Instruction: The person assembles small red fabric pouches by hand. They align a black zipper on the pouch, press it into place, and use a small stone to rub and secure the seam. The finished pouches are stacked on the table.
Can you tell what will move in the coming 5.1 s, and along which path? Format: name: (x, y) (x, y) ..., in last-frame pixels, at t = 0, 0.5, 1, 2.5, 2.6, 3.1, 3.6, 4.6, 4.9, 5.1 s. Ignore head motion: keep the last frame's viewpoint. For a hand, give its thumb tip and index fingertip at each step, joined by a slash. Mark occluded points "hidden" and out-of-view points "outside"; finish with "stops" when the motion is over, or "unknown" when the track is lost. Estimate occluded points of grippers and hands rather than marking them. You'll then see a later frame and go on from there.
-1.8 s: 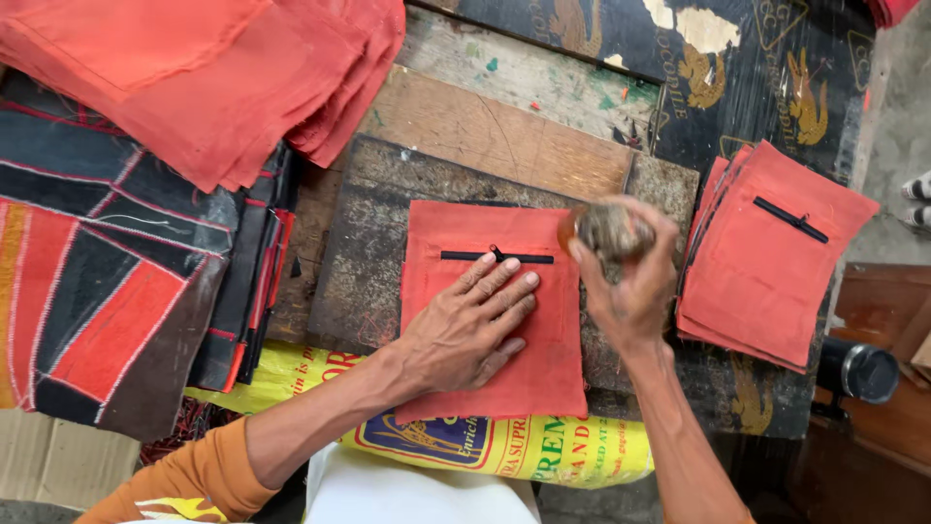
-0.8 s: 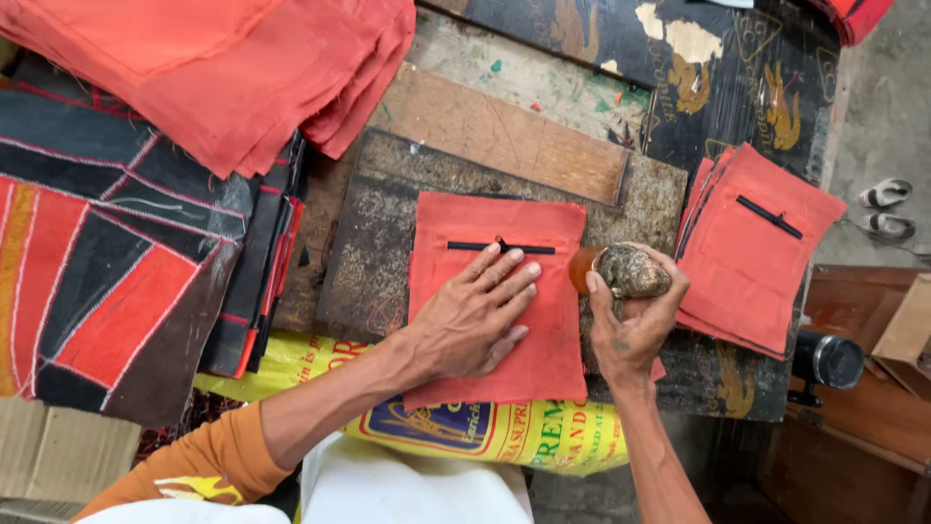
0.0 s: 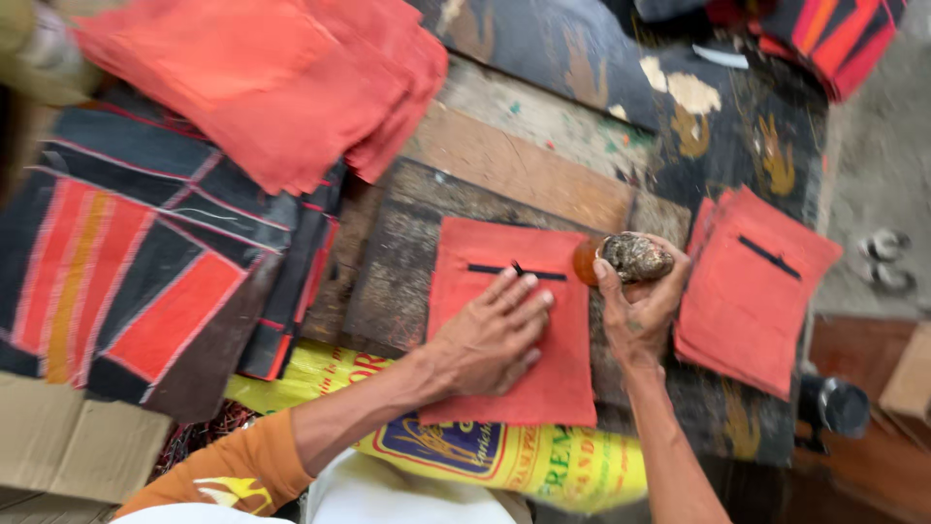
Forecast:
stone pounder with amber base: (623, 259) (499, 229) (597, 152) (584, 160) stops
red zippered pouch with patchwork back: (512, 322) (513, 327) (513, 324) (508, 297) (507, 294) (512, 298) (537, 320) (751, 225) stops
left hand: (526, 361)/(541, 317) (506, 369)/(525, 341) (528, 357)/(537, 332) (464, 316)/(475, 254) (452, 300)/(464, 234) (465, 204)/(483, 199) (462, 207)/(493, 202) (285, 146)/(283, 91) (408, 110)/(417, 59) (484, 129)/(496, 85)
right hand: (601, 266)/(647, 243) (463, 245)/(497, 196) (574, 136)/(670, 73) (619, 300)/(606, 274) (609, 305)/(601, 280) (595, 312)/(592, 281) (614, 350)/(615, 303) (491, 315)/(510, 335) (779, 61)/(808, 57) outside

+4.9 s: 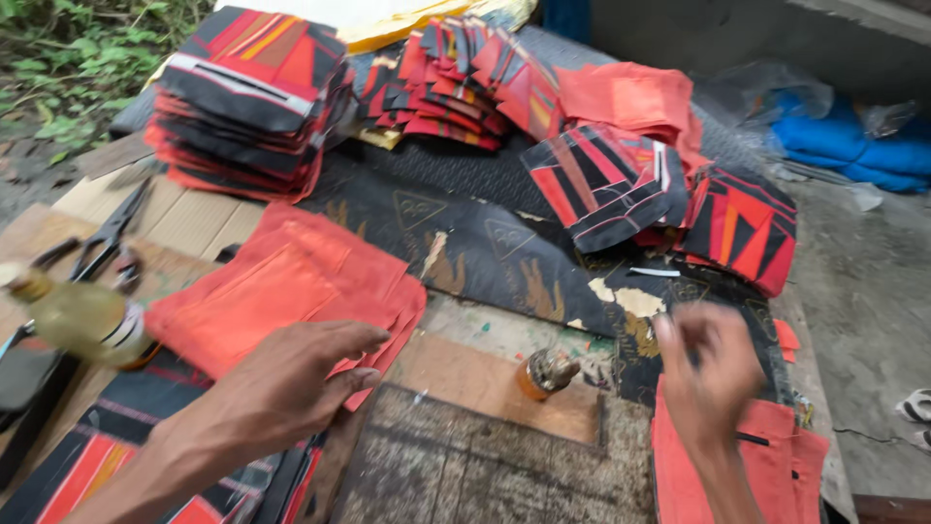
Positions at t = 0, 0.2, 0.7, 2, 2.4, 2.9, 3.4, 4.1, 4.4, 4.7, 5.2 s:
black patchwork panel with pink and brown stripes: (604, 182) (604, 182) (649, 160) outside (466, 522) stops
red fabric lining with black zipper: (269, 298) (269, 298) (269, 298) (269, 298) (269, 298) (271, 318) (309, 324) (446, 276) (522, 388) outside outside
left hand: (370, 379)/(382, 336) (437, 379)/(447, 341) (451, 352)/(457, 310) (264, 495)/(271, 477) (230, 422)/(248, 434) (232, 401)/(252, 416) (286, 403)/(274, 396) (298, 354)/(280, 326) (340, 429)/(386, 413) (340, 476)/(436, 498) (468, 487)/(459, 466)
right hand: (659, 317)/(679, 314) (611, 235)/(621, 232) (661, 185)/(671, 184) (556, 455)/(574, 437) (272, 449)/(265, 399) (266, 409)/(269, 396) (323, 309)/(328, 317) (482, 185)/(479, 209) (653, 384)/(605, 366) outside outside

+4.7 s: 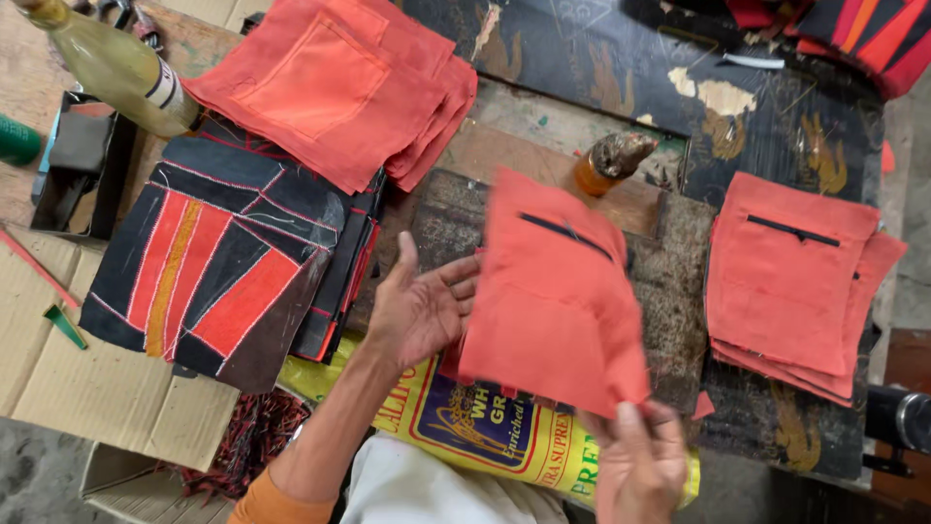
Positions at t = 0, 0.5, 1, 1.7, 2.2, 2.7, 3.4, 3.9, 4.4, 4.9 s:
red fabric lining with black zipper: (553, 298) (550, 316) (556, 373) (464, 441) (457, 435) (475, 470) (525, 347) (524, 354) (527, 344) (533, 306)
left hand: (404, 230)/(496, 256) (521, 264)/(511, 248) (502, 369)/(520, 327) (433, 384)/(445, 368) (428, 372)/(443, 346) (409, 433)/(437, 401) (475, 292)/(465, 269) (478, 293)/(465, 263) (475, 277)/(460, 240) (483, 229)/(469, 195)
right hand: (627, 407)/(642, 395) (597, 449)/(600, 436) (689, 428)/(681, 380) (616, 409)/(631, 383) (601, 403)/(624, 379) (627, 439)/(603, 385) (599, 340)/(629, 302) (602, 326)/(626, 300) (607, 316)/(632, 291) (614, 271)/(641, 248)

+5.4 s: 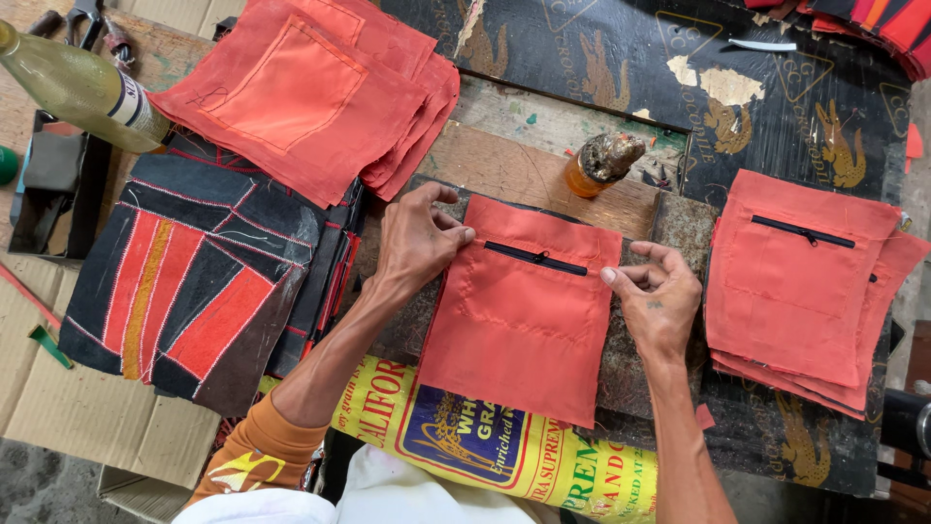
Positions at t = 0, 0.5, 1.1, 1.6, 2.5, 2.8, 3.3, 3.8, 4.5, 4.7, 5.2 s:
left hand: (468, 232)/(452, 198) (468, 233)/(454, 198) (469, 232)/(454, 197) (468, 230)/(455, 196) (467, 227)/(456, 197) (469, 229)/(456, 202) (469, 228)/(456, 201) (469, 227)/(454, 204) (472, 229)/(461, 204) (470, 232)/(454, 206) (465, 265)/(462, 228)
right hand: (607, 271)/(636, 248) (607, 271)/(636, 249) (609, 270)/(635, 251) (605, 269)/(634, 249) (605, 265)/(637, 246) (608, 268)/(640, 254) (609, 267)/(639, 257) (609, 266)/(641, 264) (605, 265)/(633, 258) (605, 266)/(642, 255) (629, 292)/(647, 268)

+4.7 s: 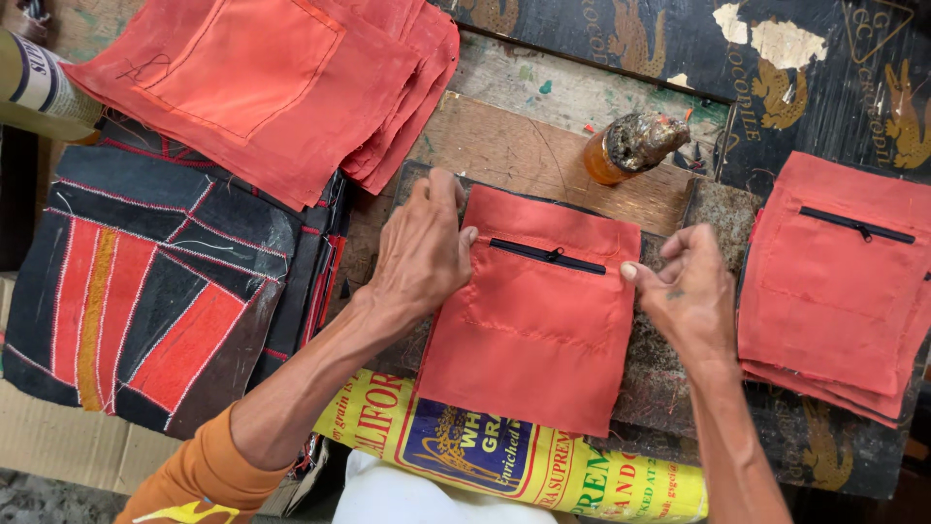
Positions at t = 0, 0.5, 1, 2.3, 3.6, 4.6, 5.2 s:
red fabric lining with black zipper: (532, 307) (535, 315) (535, 315) (540, 309) (536, 308) (535, 337) (534, 338)
left hand: (472, 231)/(454, 203) (467, 277)/(463, 235) (466, 254)/(453, 205) (589, 326)/(615, 277) (595, 330)/(619, 272) (489, 229)/(481, 198) (546, 252)/(537, 232)
right hand: (627, 266)/(671, 254) (658, 308)/(682, 282) (683, 299)/(692, 256) (637, 232)/(669, 189) (632, 232)/(664, 191) (615, 298)/(640, 266) (614, 298)/(639, 263)

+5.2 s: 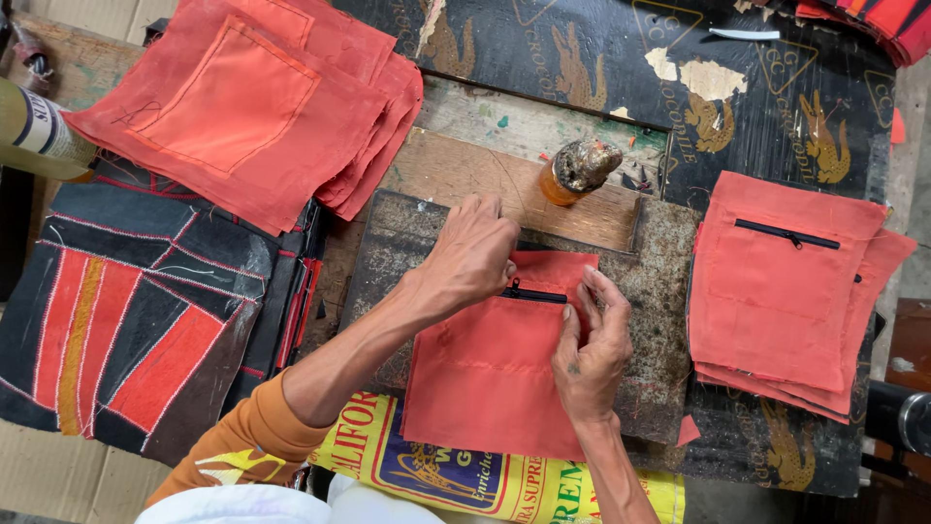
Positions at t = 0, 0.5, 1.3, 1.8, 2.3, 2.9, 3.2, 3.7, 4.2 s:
left hand: (508, 269)/(499, 251) (532, 257)/(527, 251) (487, 254)/(487, 240) (475, 255)/(469, 243) (447, 252)/(445, 237) (457, 248)/(446, 242) (459, 249)/(439, 243) (492, 324)/(471, 250) (532, 329)/(524, 260)
right hand: (572, 308)/(591, 274) (569, 310)/(580, 272) (538, 290)/(554, 238) (532, 289)/(544, 246) (511, 279)/(522, 234) (498, 293)/(495, 247) (491, 295)/(490, 247) (540, 299)/(541, 247) (557, 309)/(563, 261)

